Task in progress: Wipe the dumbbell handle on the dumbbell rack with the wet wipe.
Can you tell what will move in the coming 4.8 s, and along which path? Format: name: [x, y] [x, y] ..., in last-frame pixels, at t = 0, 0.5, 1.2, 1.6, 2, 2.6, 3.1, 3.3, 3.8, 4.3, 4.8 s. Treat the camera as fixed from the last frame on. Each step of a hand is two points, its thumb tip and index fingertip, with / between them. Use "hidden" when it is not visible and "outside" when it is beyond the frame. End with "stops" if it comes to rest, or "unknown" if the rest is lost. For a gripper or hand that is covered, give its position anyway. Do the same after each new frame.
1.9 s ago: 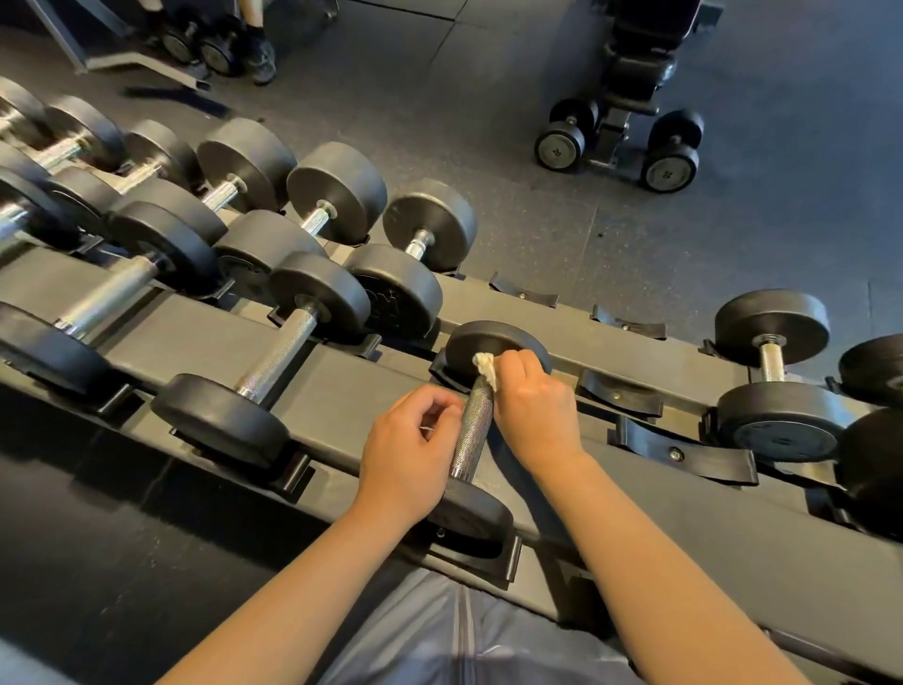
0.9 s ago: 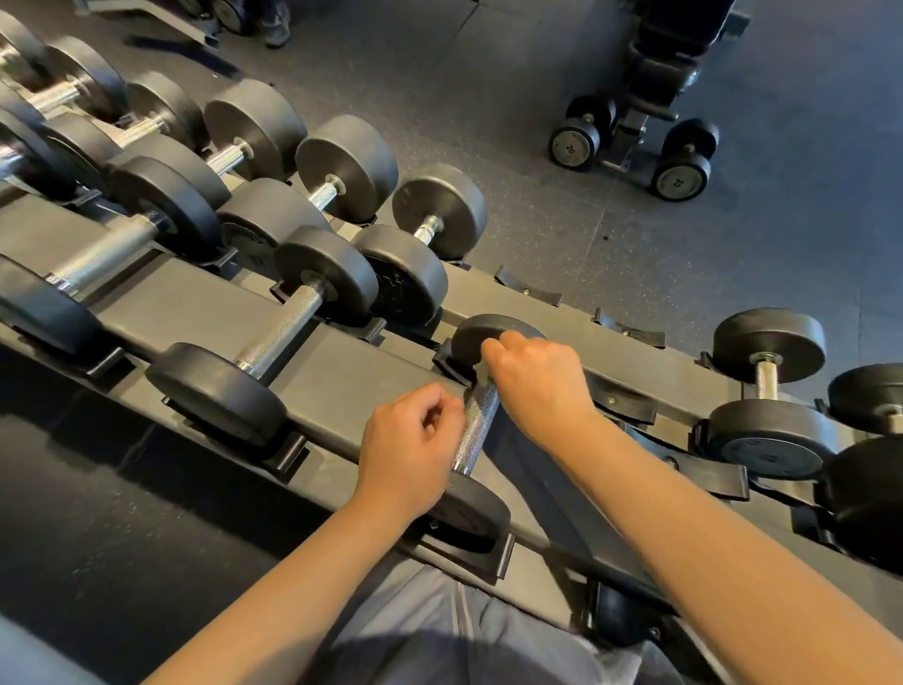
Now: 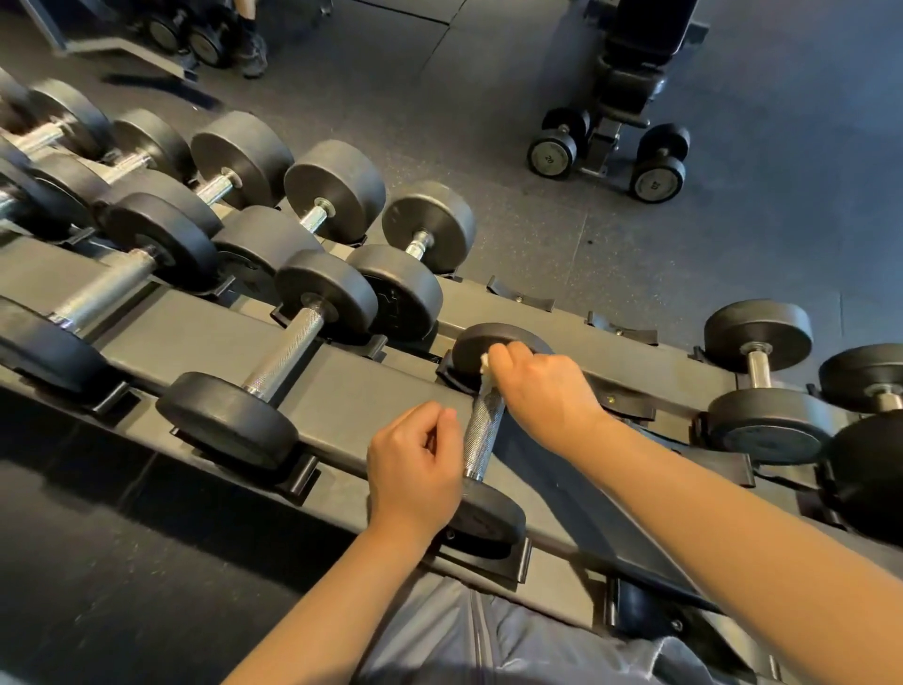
crumpled white wet wipe: [485, 363] [512, 392] [459, 459] [498, 375] [499, 394] [476, 397] [488, 445] [487, 404] [468, 439] [484, 363] [490, 423]
left hand: [448, 411]/[449, 453] [444, 412]/[441, 453] [432, 412]/[438, 450] [512, 475]/[483, 487] [494, 448]/[475, 487] [431, 436]/[410, 477] [440, 440]/[425, 476] [435, 433]/[428, 469] [533, 510]/[457, 429] [513, 504]/[458, 471] [490, 490]/[441, 460]
right hand: [516, 390]/[509, 370] [519, 393]/[509, 393] [458, 471]/[464, 469] [509, 379]/[506, 384] [495, 409]/[501, 409] [495, 404]/[487, 400] [477, 474]/[484, 469] [489, 409]/[494, 414] [470, 475]/[468, 476] [490, 367]/[493, 369] [492, 406]/[493, 412]

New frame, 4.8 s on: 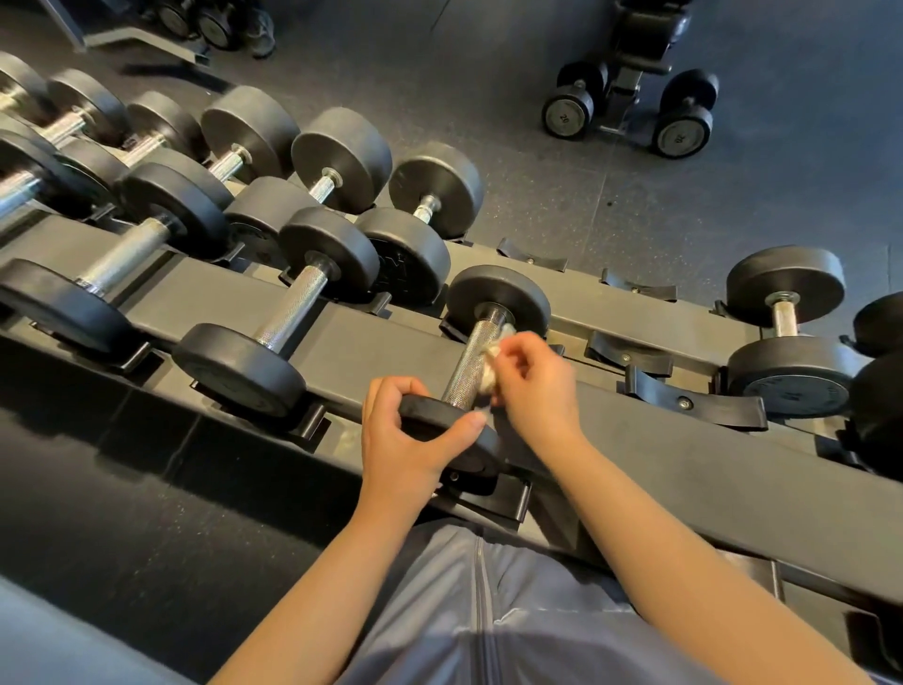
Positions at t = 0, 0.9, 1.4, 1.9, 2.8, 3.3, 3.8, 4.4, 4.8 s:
crumpled white wet wipe: [490, 367] [494, 315] [458, 393] [462, 370] [402, 299] [248, 329] [260, 328] [276, 327] [283, 349]
left hand: [482, 420]/[437, 397] [498, 433]/[452, 410] [497, 437]/[456, 407] [499, 439]/[462, 379] [300, 329]/[255, 287] [255, 348]/[233, 248] [249, 351]/[234, 250] [249, 337]/[228, 250] [229, 283]/[235, 268]
right hand: [491, 351]/[492, 356] [500, 321]/[500, 308] [465, 409]/[455, 403] [468, 375]/[461, 372] [412, 299]/[407, 300] [256, 346]/[247, 346] [238, 333]/[235, 337] [276, 356]/[259, 350] [285, 368]/[278, 367]

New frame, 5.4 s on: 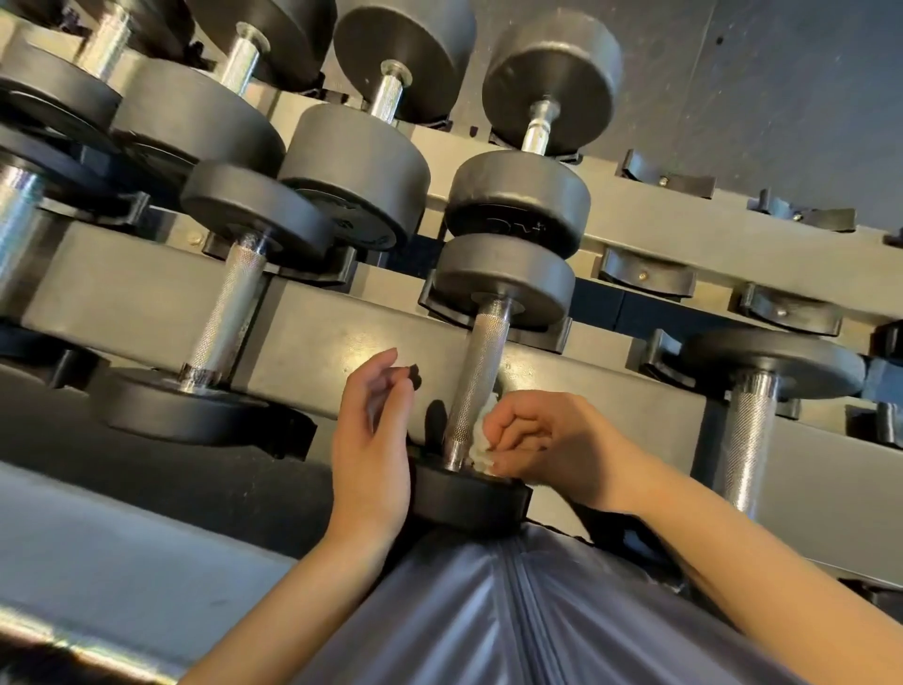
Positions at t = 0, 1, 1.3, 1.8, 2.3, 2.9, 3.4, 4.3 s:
crumpled white wet wipe: [483, 441] [493, 430] [496, 427] [498, 420] [455, 395] [476, 314] [473, 307] [509, 310]
left hand: [406, 385]/[405, 352] [387, 374]/[384, 351] [416, 407]/[408, 371] [432, 427]/[429, 388] [433, 420]/[432, 391] [427, 417]/[430, 389] [432, 419]/[431, 382] [428, 430]/[434, 393]
right hand: [492, 466]/[483, 452] [459, 453]/[451, 453] [480, 452]/[486, 445] [489, 416]/[495, 406] [465, 402]/[453, 378] [534, 354]/[512, 331] [530, 342]/[516, 325] [538, 339]/[531, 326]

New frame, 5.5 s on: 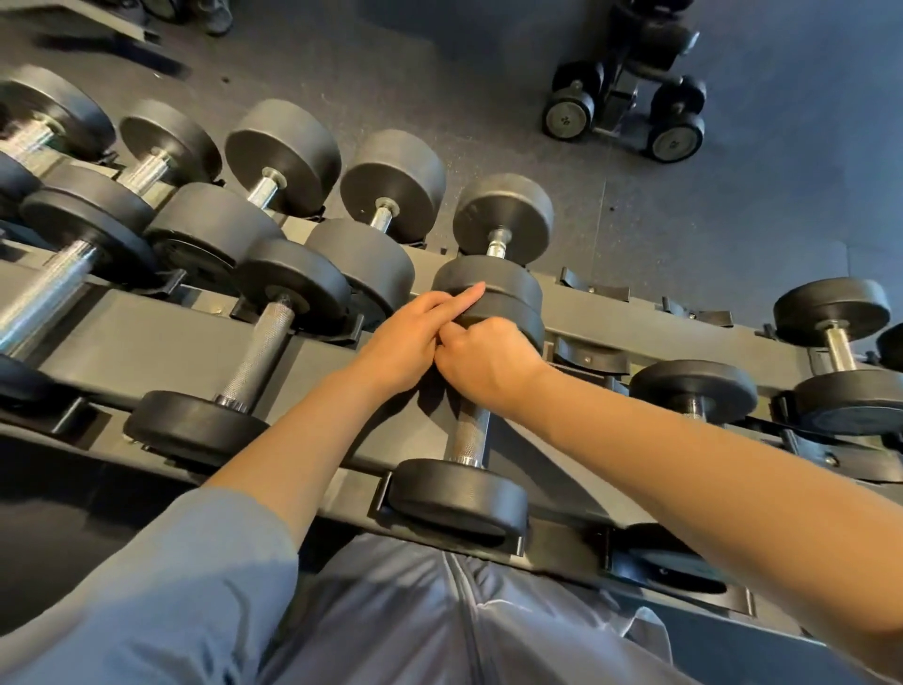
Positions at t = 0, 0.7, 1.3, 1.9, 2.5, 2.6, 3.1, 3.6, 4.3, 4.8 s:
crumpled white wet wipe: hidden [501, 365] [496, 358] [470, 352] [461, 417] [458, 408] [469, 359] [475, 353] [483, 382] [496, 373]
left hand: [443, 327]/[477, 282] [460, 409]/[472, 415] [461, 436]/[468, 451] [449, 437]/[462, 452] [448, 435]/[458, 451] [447, 436]/[460, 450] [448, 432]/[461, 444] [442, 436]/[449, 438] [452, 430]/[462, 434] [455, 427]/[461, 435]
right hand: [462, 356]/[446, 336] [518, 378]/[519, 379] [515, 361]/[512, 361] [483, 371]/[481, 354] [463, 429]/[457, 415] [463, 411]/[457, 392] [474, 366]/[474, 361] [486, 361]/[486, 357] [492, 392]/[492, 389] [495, 382]/[487, 379]

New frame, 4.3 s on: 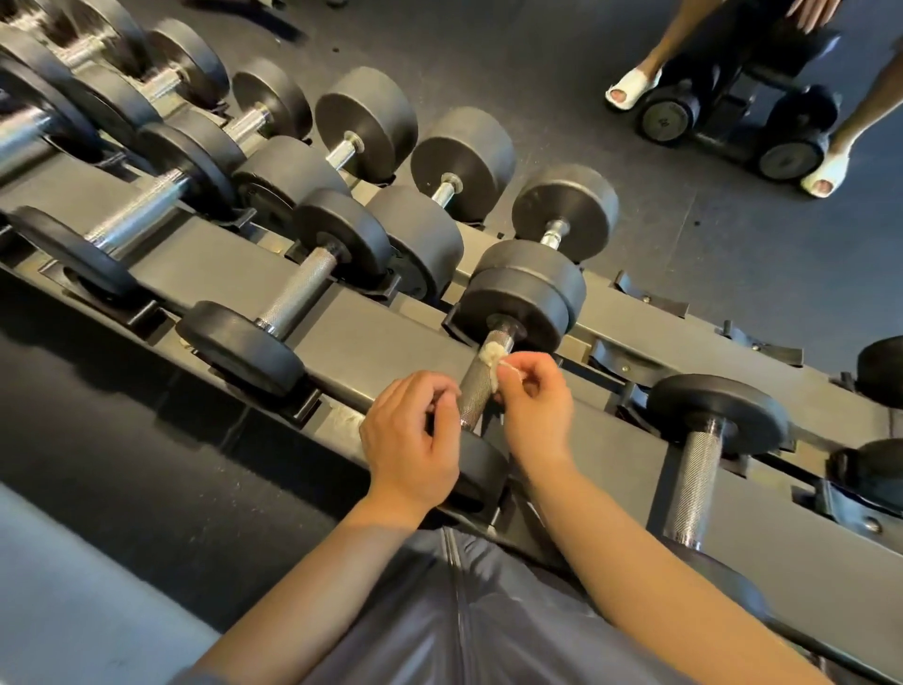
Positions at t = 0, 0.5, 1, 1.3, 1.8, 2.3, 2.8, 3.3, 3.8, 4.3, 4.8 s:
crumpled white wet wipe: [492, 356] [508, 352] [507, 352] [477, 413] [508, 366] [469, 336] [444, 326] [417, 314] [389, 302] [318, 240] [340, 250]
left hand: [445, 388]/[456, 396] [448, 386]/[456, 398] [448, 389]/[454, 398] [449, 390]/[456, 396] [356, 363]/[376, 361] [425, 378]/[414, 355] [374, 423]/[365, 397] [391, 427]/[397, 417] [236, 282]/[250, 286] [251, 273]/[270, 284] [251, 272]/[268, 282]
right hand: [500, 368]/[498, 364] [505, 360]/[500, 356] [504, 364]/[505, 368] [477, 428]/[485, 428] [507, 381]/[499, 363] [481, 341]/[469, 323] [443, 380]/[457, 374] [481, 342]/[475, 331] [387, 298]/[391, 303] [318, 258]/[325, 241] [343, 258]/[336, 260]

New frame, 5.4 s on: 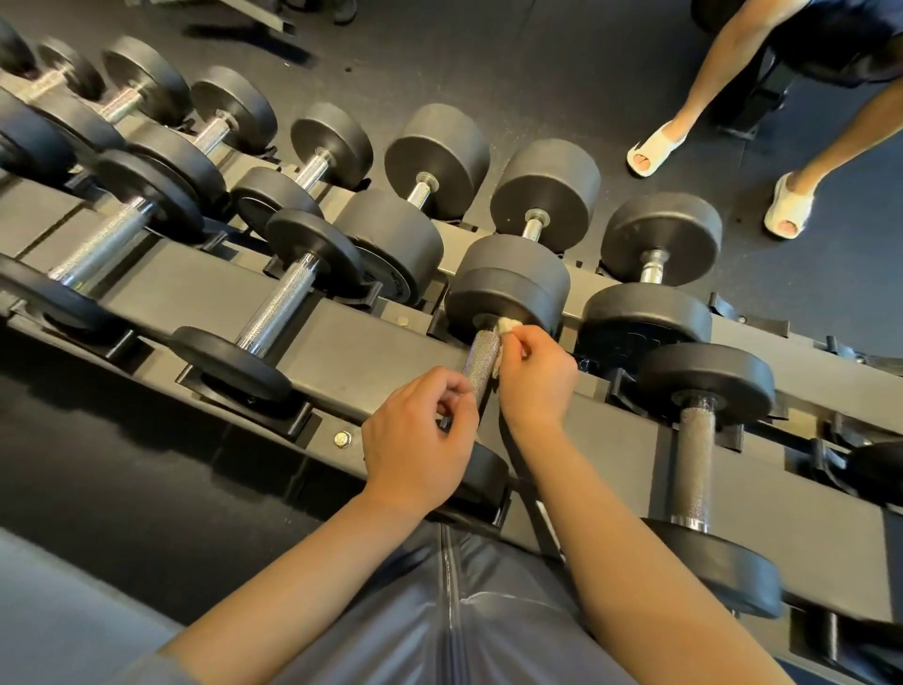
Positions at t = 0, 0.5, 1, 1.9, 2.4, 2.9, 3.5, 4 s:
crumpled white wet wipe: [505, 329] [498, 326] [491, 323] [471, 320] [468, 331] [465, 342] [473, 325] hidden
left hand: [473, 392]/[475, 392] [461, 391]/[464, 389] [438, 382]/[447, 380] [409, 370]/[416, 363] [407, 373]/[414, 361] [413, 373]/[422, 365] [413, 370]/[421, 358] [407, 373]/[414, 356]
right hand: [512, 328]/[498, 334] [468, 334]/[464, 325] [489, 339]/[492, 323] [479, 332]/[472, 311] [465, 332]/[463, 325] [472, 341]/[469, 340] [486, 339]/[477, 318] [435, 374]/[444, 378]

